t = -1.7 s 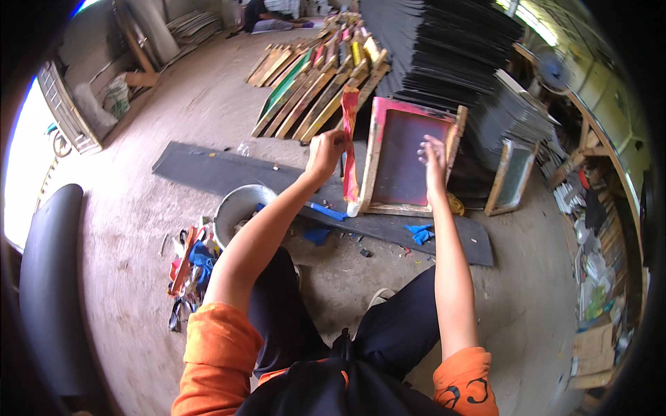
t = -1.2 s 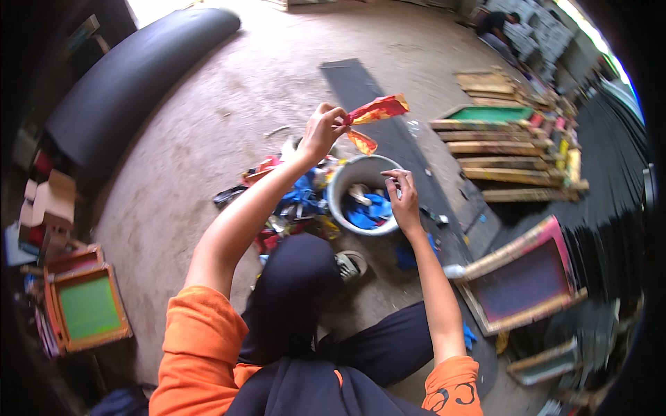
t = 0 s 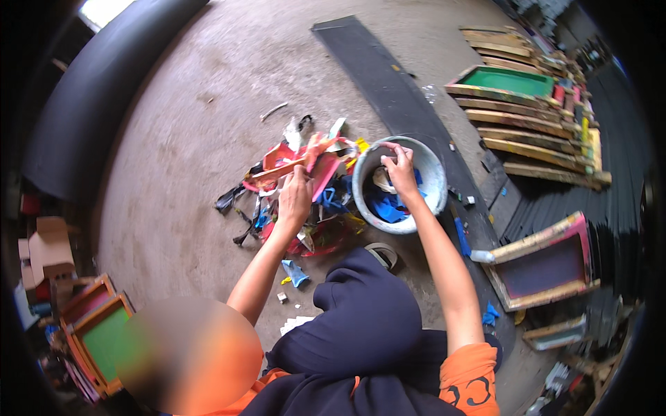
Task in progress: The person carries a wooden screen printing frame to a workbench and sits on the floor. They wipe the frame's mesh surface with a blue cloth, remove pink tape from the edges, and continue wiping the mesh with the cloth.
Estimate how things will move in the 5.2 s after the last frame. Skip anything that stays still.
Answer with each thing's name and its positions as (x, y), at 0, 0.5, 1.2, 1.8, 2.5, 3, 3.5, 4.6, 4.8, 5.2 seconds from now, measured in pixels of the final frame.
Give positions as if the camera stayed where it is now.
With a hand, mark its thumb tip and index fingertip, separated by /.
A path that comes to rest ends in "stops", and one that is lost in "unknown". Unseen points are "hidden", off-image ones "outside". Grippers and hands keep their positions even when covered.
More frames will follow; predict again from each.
blue cloth: (490, 314) (490, 314) (490, 314) (508, 320) (507, 316) (515, 302) (542, 305) (451, 216) (503, 244) (509, 267)
blue cloth scrap: hidden hidden hidden hidden hidden (500, 294) (524, 281) hidden hidden hidden
left hand: (312, 183)/(306, 173) (452, 227)/(452, 215) (503, 243)/(508, 225) (529, 234)/(524, 235) (515, 248)/(519, 231) (501, 295)/(500, 288) (526, 273)/(524, 268) (441, 212)/(454, 189) (498, 219)/(493, 208) (503, 243)/(492, 241)
right hand: (383, 159)/(382, 145) (538, 297)/(541, 291) (477, 309)/(488, 303) (500, 321)/(502, 320) (495, 318)/(499, 315) (507, 304)/(506, 303) (535, 302)/(531, 302) (449, 197)/(452, 190) (509, 223)/(506, 218) (508, 255)/(498, 253)

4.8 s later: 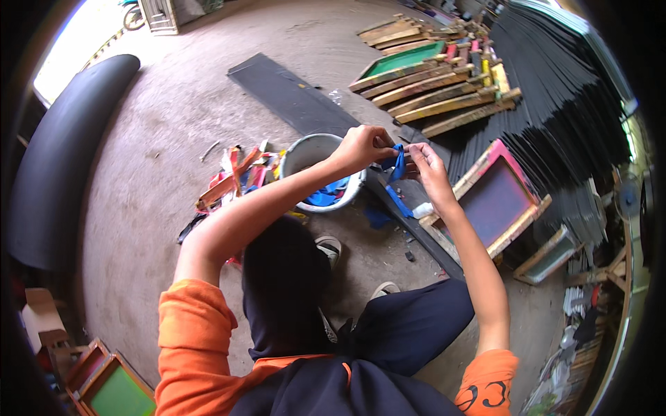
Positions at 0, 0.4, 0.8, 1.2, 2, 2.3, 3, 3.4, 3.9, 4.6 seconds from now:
blue cloth: (396, 162) (414, 181) (424, 191) (422, 191) (453, 197) (466, 207) (485, 204) (504, 190) (480, 199) (495, 226)
left hand: (394, 152)/(388, 148) (412, 173)/(405, 177) (423, 185)/(417, 182) (424, 184)/(414, 181) (452, 182)/(447, 171) (470, 192)/(465, 186) (468, 176)/(457, 174) (467, 174)/(459, 178) (465, 173)/(460, 176) (471, 177)/(464, 175)
right hand: (406, 152)/(404, 151) (429, 185)/(421, 189) (428, 193)/(425, 190) (435, 196)/(428, 188) (475, 186)/(468, 187) (479, 206)/(477, 202) (469, 202)/(483, 192) (489, 187)/(504, 180) (463, 203)/(480, 193) (479, 219)/(498, 222)

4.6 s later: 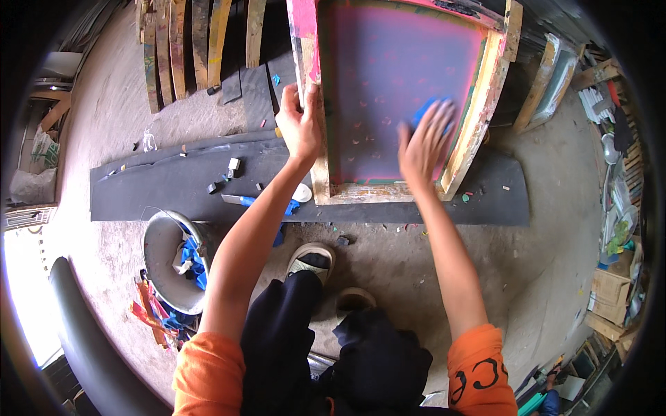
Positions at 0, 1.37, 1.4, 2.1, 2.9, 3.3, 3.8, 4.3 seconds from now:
pink-edged wooden screen printing frame: (401, 96) (381, 85) (380, 85) (386, 80) stops
blue cloth: (434, 114) (417, 119) (423, 110) (372, 137) (321, 113) (277, 92) (281, 158) (267, 177)
small white plastic bottle: (302, 193) (302, 193) (302, 193) (302, 193) (248, 173) (189, 148) (210, 219) (207, 208)
left hand: (314, 86)/(307, 89) (304, 88)/(288, 87) (306, 89)/(290, 86) (290, 194)/(269, 159) (266, 193)/(246, 148) (234, 174)/(205, 123) (244, 229)/(207, 190) (244, 211)/(213, 177)
right hand: (399, 123)/(434, 103) (379, 110)/(421, 101) (390, 97)/(435, 96) (374, 137)/(370, 129) (331, 95)/(332, 80) (260, 75)/(271, 69) (272, 146)/(279, 133) (275, 161)/(264, 151)

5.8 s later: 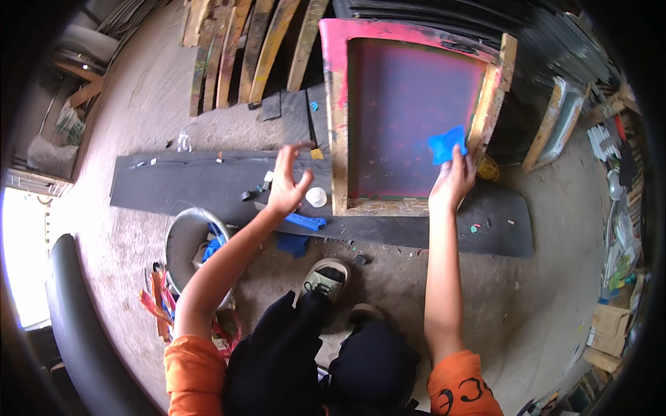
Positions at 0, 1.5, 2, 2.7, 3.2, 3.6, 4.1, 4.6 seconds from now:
pink-edged wooden screen printing frame: (412, 120) (418, 136) (426, 144) (426, 149) (419, 162) (423, 162) (415, 159) (411, 160)
blue cloth: (447, 146) (453, 87) (413, 96) (479, 105) (415, 134) (443, 105) (400, 114) (426, 116)
left hand: (312, 171)/(307, 146) (351, 122)/(342, 132) (363, 126)/(352, 133) (362, 130)/(354, 139) (355, 141)/(348, 150) (357, 140)/(351, 151) (354, 134)/(350, 136) (354, 133)/(343, 141)
right hand: (457, 146)/(455, 141) (419, 103)/(445, 78) (386, 130)/(391, 100) (448, 114)/(477, 95) (399, 158)/(411, 129) (410, 127)/(415, 102) (397, 143)/(389, 121) (410, 140)/(420, 116)

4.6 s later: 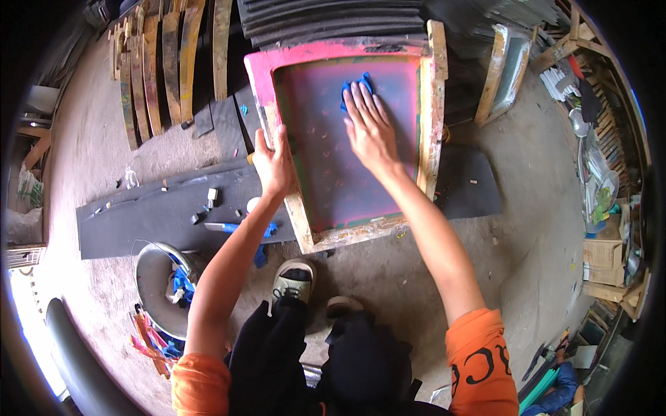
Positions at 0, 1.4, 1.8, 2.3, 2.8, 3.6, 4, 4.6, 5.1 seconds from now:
blue cloth: (357, 92) (340, 101) (323, 118) (358, 121) (353, 105) (374, 172) (405, 171) (405, 185) (402, 195)
right hand: (345, 120)/(351, 93) (329, 134)/(318, 112) (330, 149)/(313, 135) (340, 160)/(343, 127) (347, 138)/(341, 113) (346, 190)/(369, 165) (363, 184)/(400, 166) (359, 191)/(401, 179) (356, 192)/(401, 185)

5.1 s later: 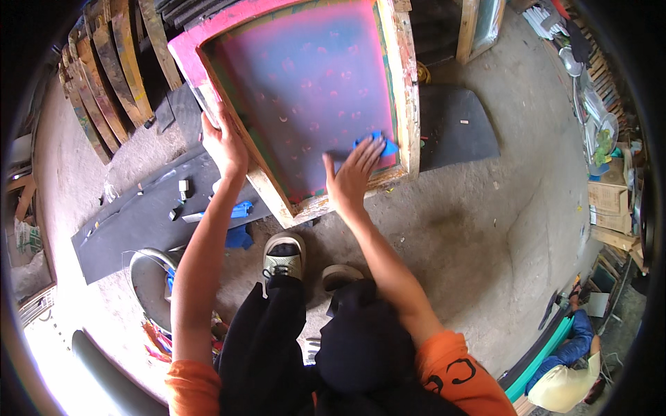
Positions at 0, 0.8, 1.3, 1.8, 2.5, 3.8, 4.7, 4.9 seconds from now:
blue cloth: (376, 146) (351, 29) (295, 24) (298, 27) (332, 159) (297, 181) (311, 172) (344, 78)
small white plastic bottle: (218, 188) (218, 188) (218, 188) (218, 188) (218, 188) (258, 197) (260, 184) (224, 183)
left hand: (218, 104)/(220, 109) (238, 95)/(235, 106) (233, 97)/(229, 108) (221, 102)/(239, 109) (231, 97)/(221, 99) (272, 204)/(262, 178) (271, 193)/(256, 171) (239, 183)/(226, 171)
right hand: (323, 152)/(373, 135) (294, 57)/(341, 23) (295, 60)/(281, 36) (291, 69)/(280, 36) (351, 165)/(331, 164) (299, 184)/(293, 171) (326, 172)/(321, 166) (357, 86)/(352, 67)

